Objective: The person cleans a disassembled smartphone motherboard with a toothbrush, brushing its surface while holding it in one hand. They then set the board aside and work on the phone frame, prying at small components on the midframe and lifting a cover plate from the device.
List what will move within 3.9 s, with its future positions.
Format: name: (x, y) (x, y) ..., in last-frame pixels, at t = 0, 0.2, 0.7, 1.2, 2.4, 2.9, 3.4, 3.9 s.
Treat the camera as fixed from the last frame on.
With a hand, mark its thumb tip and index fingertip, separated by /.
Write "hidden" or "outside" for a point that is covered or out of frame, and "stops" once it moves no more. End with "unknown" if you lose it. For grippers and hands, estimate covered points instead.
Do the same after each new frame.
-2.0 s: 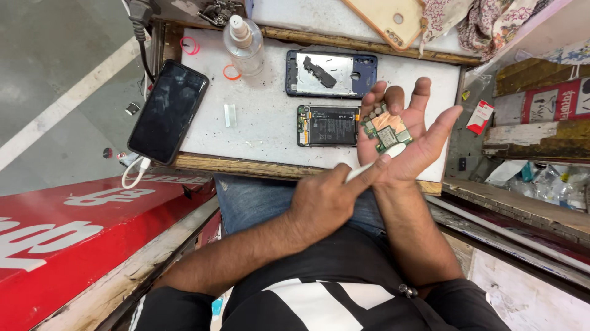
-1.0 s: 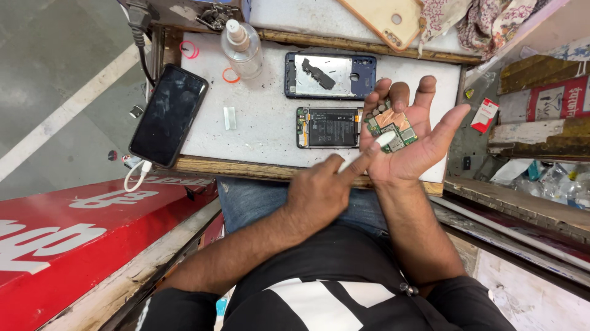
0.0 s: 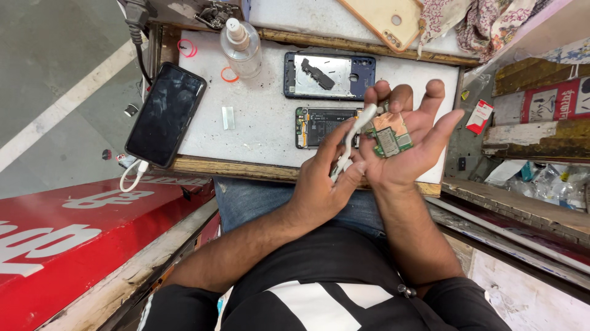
white toothbrush: (349, 142) (340, 129) (330, 120) (341, 140) (348, 151) (358, 147) (348, 159) (352, 163)
left hand: (363, 166)/(350, 117) (364, 158)/(341, 106) (355, 151)/(339, 97) (330, 154)/(351, 119) (340, 166)/(371, 143) (347, 164)/(376, 142) (341, 169)/(371, 147) (339, 177)/(370, 151)
right hand: (462, 113)/(427, 91) (444, 125)/(420, 102) (442, 122)/(407, 82) (445, 105)/(402, 91) (446, 113)/(395, 101) (439, 110)/(389, 99) (434, 108)/(391, 100) (438, 108)/(398, 100)

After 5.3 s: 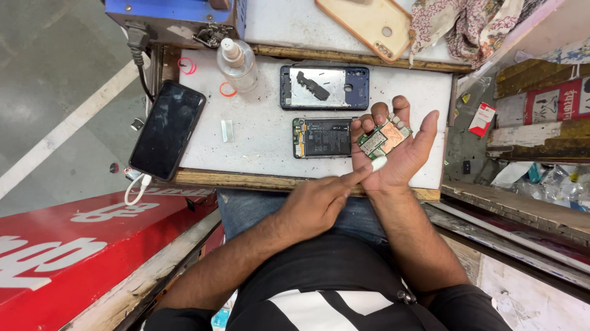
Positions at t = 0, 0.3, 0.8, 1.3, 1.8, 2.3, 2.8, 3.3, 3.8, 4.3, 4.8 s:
white toothbrush: (350, 180) (348, 179) (347, 171) (326, 145) (309, 143) (308, 141) (310, 137) (308, 138) stops
green phone motherboard: (383, 138) (386, 136) (388, 141) (366, 148) (338, 134) (331, 136) (327, 135) stops
left hand: (345, 194)/(364, 166) (343, 190)/(359, 163) (336, 189)/(356, 163) (350, 163)/(347, 152) (334, 152)/(331, 137) (330, 151)/(327, 124) (328, 149)/(326, 130) (327, 149)/(324, 132) (325, 150)/(324, 133) (327, 150)/(324, 132) (323, 148)/(319, 129)
right hand: (439, 114)/(399, 106) (443, 112)/(402, 105) (442, 116)/(403, 107) (420, 119)/(380, 107) (344, 136)/(349, 127) (336, 135)/(341, 127) (332, 135)/(336, 128) (333, 137)/(335, 131) (331, 137)/(334, 132) (331, 136)/(333, 131) (332, 137)/(333, 127)

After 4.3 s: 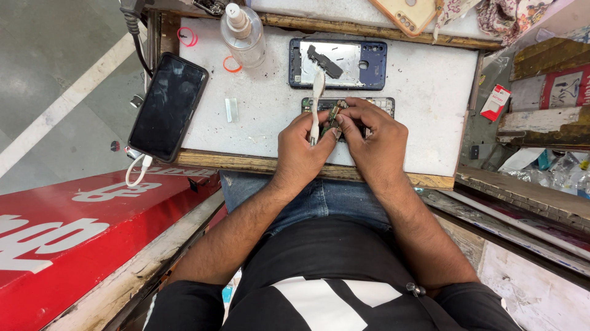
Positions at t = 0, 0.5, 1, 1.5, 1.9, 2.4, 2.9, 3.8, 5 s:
white toothbrush: (315, 120) (312, 119) (327, 141) (312, 130) (296, 122) (302, 128) (288, 122) (288, 120) (277, 99)
green phone motherboard: (334, 118) (332, 117) (336, 131) (336, 125) (329, 117) (328, 120) (317, 110) (317, 108) (327, 126)
small copper foil piece: hidden hidden hidden hidden hidden hidden (334, 121) (315, 144) (361, 132)
left hand: (335, 132)/(333, 114) (331, 130)/(328, 110) (339, 140)/(334, 121) (332, 132)/(332, 120) (321, 127)/(320, 119) (325, 128)/(325, 120) (312, 118)/(309, 113) (310, 114)/(308, 109) (286, 116)/(269, 86)
right hand: (341, 117)/(342, 112) (342, 119)/(343, 107) (348, 127)/(350, 120) (349, 123)/(351, 119) (352, 121)/(352, 117) (340, 120)/(343, 118) (337, 132)/(342, 130) (320, 148)/(320, 143) (357, 139)/(359, 122)

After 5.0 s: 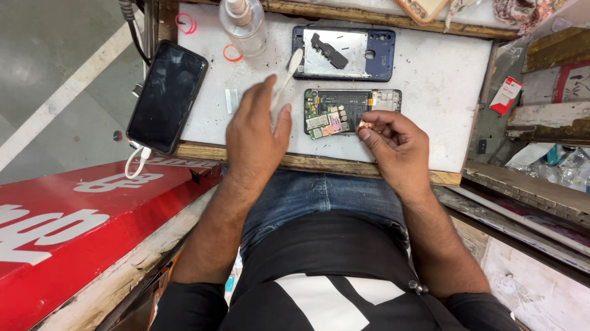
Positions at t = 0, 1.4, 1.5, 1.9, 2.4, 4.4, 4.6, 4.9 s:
white toothbrush: (279, 90) (257, 94) stops
small copper foil piece: (365, 125) (343, 139) (343, 141) (340, 137) (346, 128) hidden hidden hidden
left hand: (289, 108)/(271, 76) (338, 141)/(340, 134) (336, 143)/(340, 135) (336, 141)/(337, 133) (342, 131)/(340, 123) (306, 120)/(304, 114) (321, 137)/(314, 101) (320, 144)/(316, 99)
right hand: (361, 132)/(364, 115) (351, 142)/(349, 135) (349, 144)/(347, 138) (344, 143)/(348, 134) (354, 132)/(354, 115) unknown

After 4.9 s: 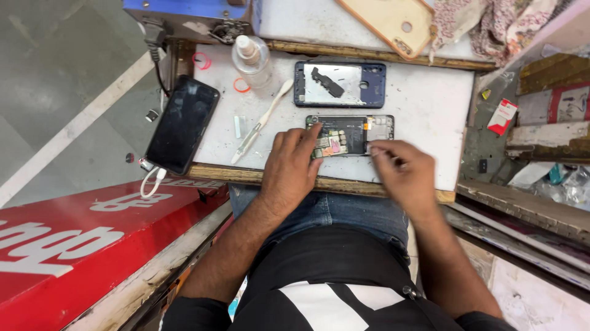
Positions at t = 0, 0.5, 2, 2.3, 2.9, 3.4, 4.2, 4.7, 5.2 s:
green phone motherboard: (329, 143) (326, 147) (333, 144) (332, 145) (333, 144) (334, 144) (332, 144) (330, 147) (340, 150)
left hand: (322, 165)/(317, 123) (327, 157)/(318, 136) (330, 156)/(329, 134) (330, 158)/(329, 136) (331, 158)/(331, 134) (332, 158)/(332, 135) (331, 156)/(328, 134) (328, 156)/(325, 138) (325, 159)/(334, 139)
right hand: (377, 150)/(376, 142) (348, 155)/(352, 135) (341, 153)/(341, 148) (341, 154)/(342, 150) (341, 155)/(342, 150) (342, 155)/(344, 151) (342, 157)/(350, 151) (337, 154)/(337, 145) (344, 153)/(345, 147)

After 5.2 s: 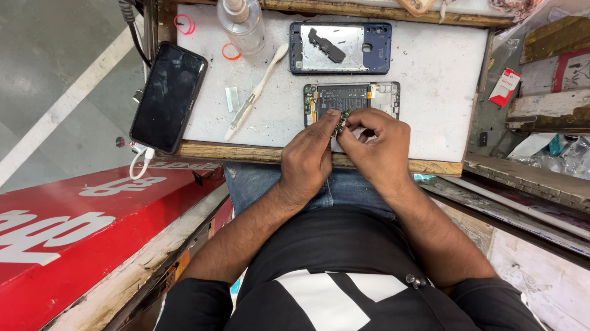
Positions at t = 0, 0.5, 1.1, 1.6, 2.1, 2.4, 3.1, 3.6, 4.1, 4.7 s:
green phone motherboard: (340, 123) (330, 118) (337, 122) (330, 115) (333, 117) (331, 115) (333, 116) (323, 111) (320, 107) (318, 98)
left hand: (324, 134)/(334, 111) (327, 130)/(327, 108) (322, 133)/(332, 109) (326, 129)/(326, 106) (323, 130)/(328, 107) (322, 128)/(326, 105) (323, 131)/(329, 107) (323, 124)/(323, 101) (321, 121)/(318, 97) (320, 117)/(320, 97)
right hand: (345, 127)/(345, 121) (338, 121)/(338, 118) (338, 124)/(340, 122) (337, 121)/(337, 115) (337, 119)/(338, 113) (336, 121)/(336, 115) (338, 119)/(338, 115) (334, 116)/(333, 108) (330, 119)/(329, 108) (332, 108)/(332, 99)

